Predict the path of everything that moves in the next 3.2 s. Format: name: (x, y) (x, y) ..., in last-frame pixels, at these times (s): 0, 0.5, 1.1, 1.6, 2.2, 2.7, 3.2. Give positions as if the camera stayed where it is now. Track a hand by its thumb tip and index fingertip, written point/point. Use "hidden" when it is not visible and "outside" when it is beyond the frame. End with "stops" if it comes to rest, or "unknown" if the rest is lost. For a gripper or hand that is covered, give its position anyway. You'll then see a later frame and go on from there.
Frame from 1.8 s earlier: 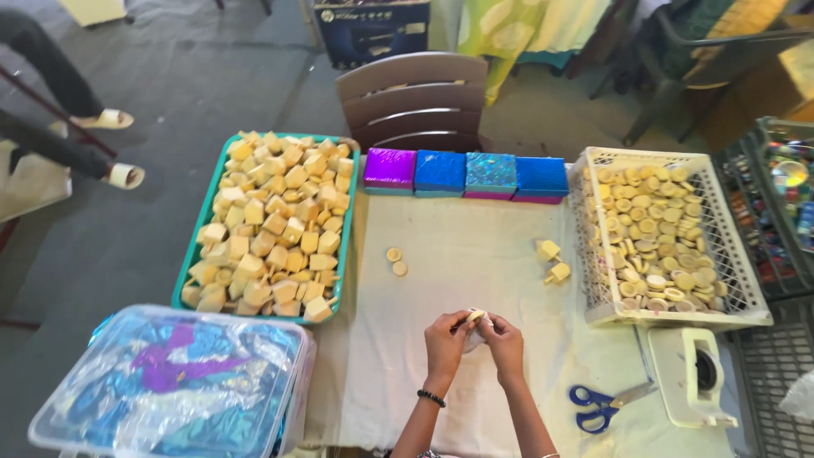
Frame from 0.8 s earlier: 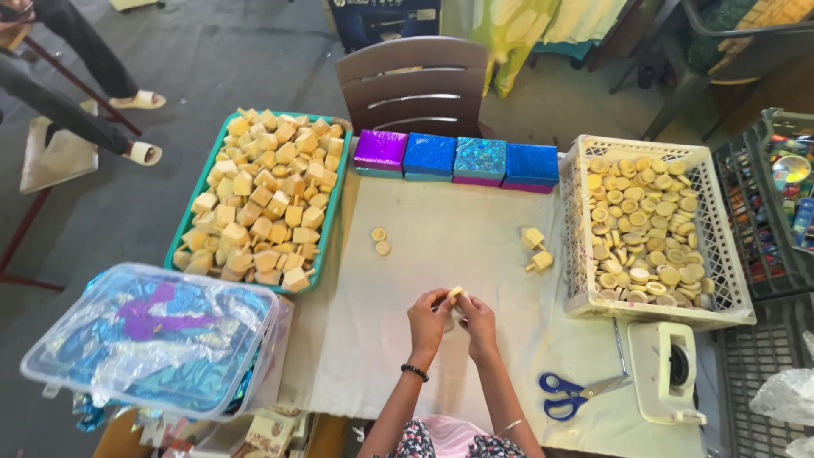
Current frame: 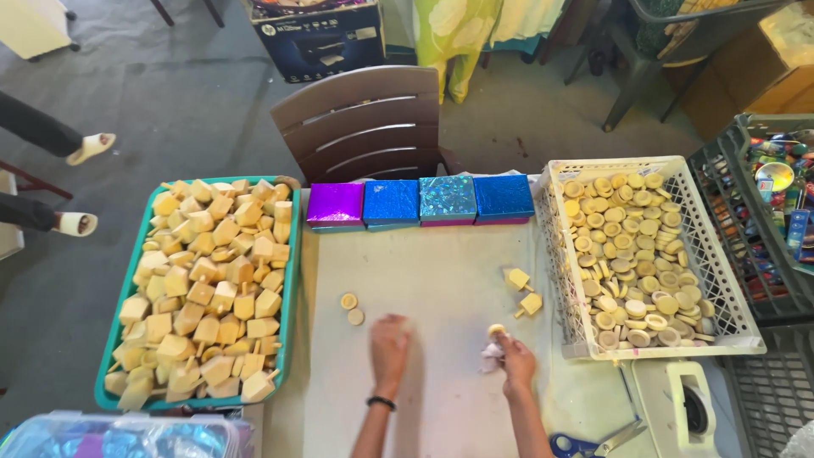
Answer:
small white cloth: (491, 358) (512, 350) (448, 353) (445, 359) (452, 366) (454, 382) (440, 372)
round wooden disc: (496, 331) (518, 326) stops
round wooden disc: (356, 317) (351, 317) hidden hidden hidden (447, 387) (430, 390)
left hand: (408, 334)/(402, 318) (352, 328)/(344, 307) (431, 348)/(426, 337) (434, 361)/(442, 349) (450, 375)/(448, 369) (446, 379)/(444, 365) (432, 371)/(429, 365)
right hand: (498, 334)/(496, 336) (530, 338)/(531, 339) (459, 351)/(456, 342) (451, 371)/(449, 360) (452, 379)/(457, 361) (454, 367)/(447, 363) (442, 383)/(442, 374)

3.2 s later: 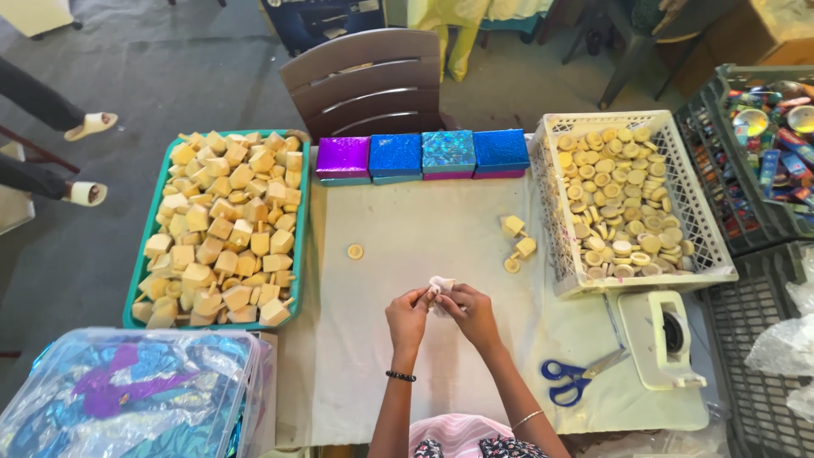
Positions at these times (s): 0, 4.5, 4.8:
small white cloth: (439, 290) (424, 319) (414, 304)
round wooden disc: (431, 294) (518, 280) (518, 280)
round wooden disc: (355, 251) hidden (413, 294)
right hand: (441, 299)/(441, 292) (430, 330)/(431, 319) (416, 310)/(416, 300)

